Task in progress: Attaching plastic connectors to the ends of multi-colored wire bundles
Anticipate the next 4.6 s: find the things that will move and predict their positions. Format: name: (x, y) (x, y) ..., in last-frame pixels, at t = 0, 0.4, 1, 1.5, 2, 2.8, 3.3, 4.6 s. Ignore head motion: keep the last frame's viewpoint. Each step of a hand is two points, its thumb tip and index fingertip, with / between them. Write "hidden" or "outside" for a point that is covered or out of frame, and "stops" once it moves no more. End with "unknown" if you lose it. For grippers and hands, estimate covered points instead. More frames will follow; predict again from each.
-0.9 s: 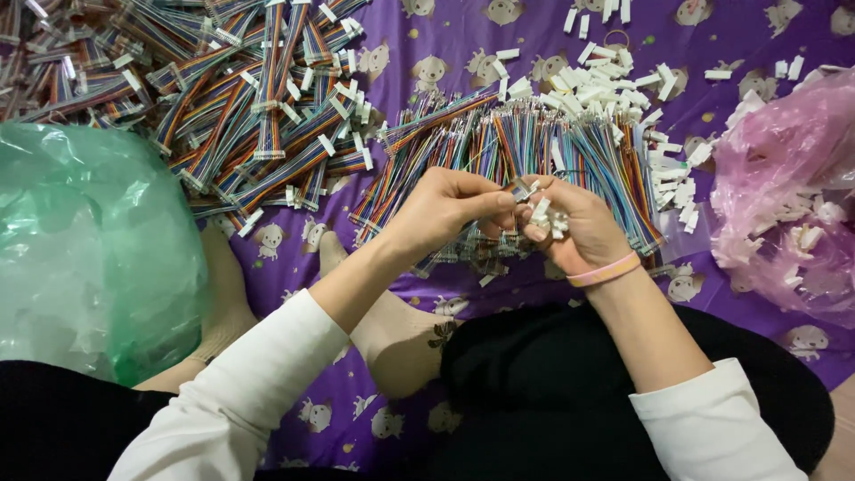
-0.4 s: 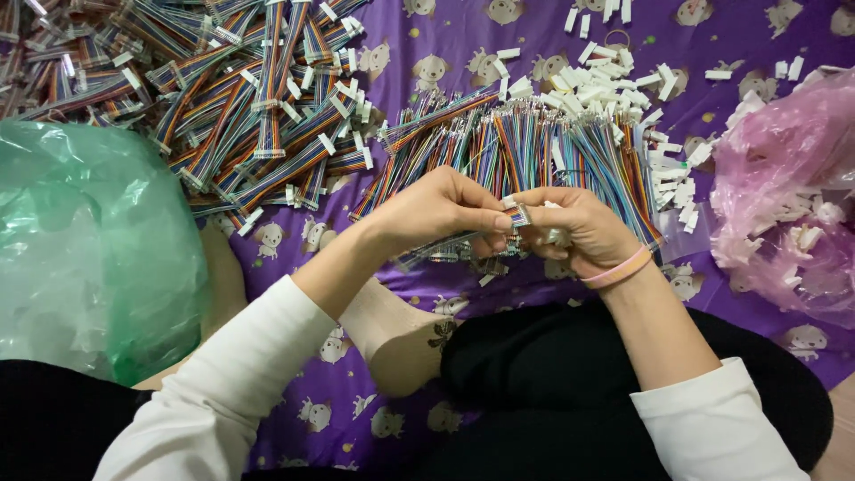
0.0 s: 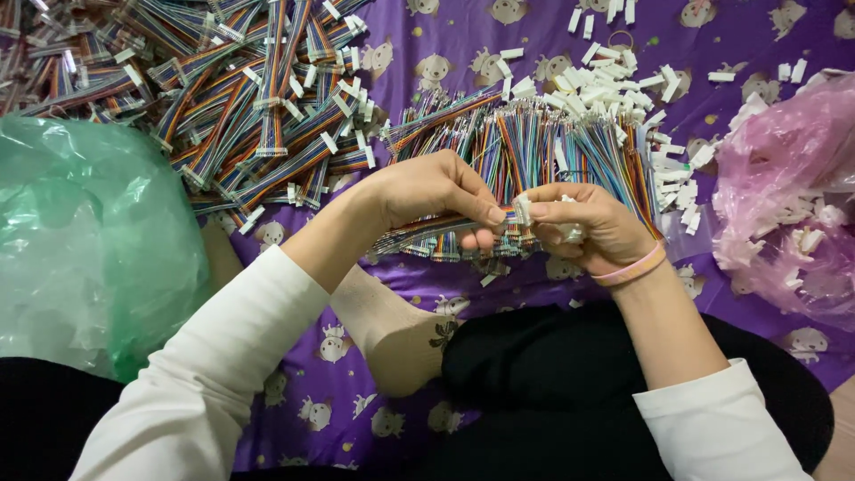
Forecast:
right hand: (536, 212)/(521, 205) (536, 215)/(522, 205) (533, 219)/(521, 210) (532, 217)/(520, 210) (534, 218)/(518, 210) (534, 221)/(519, 210) (531, 224)/(516, 215) (514, 220)/(509, 215)

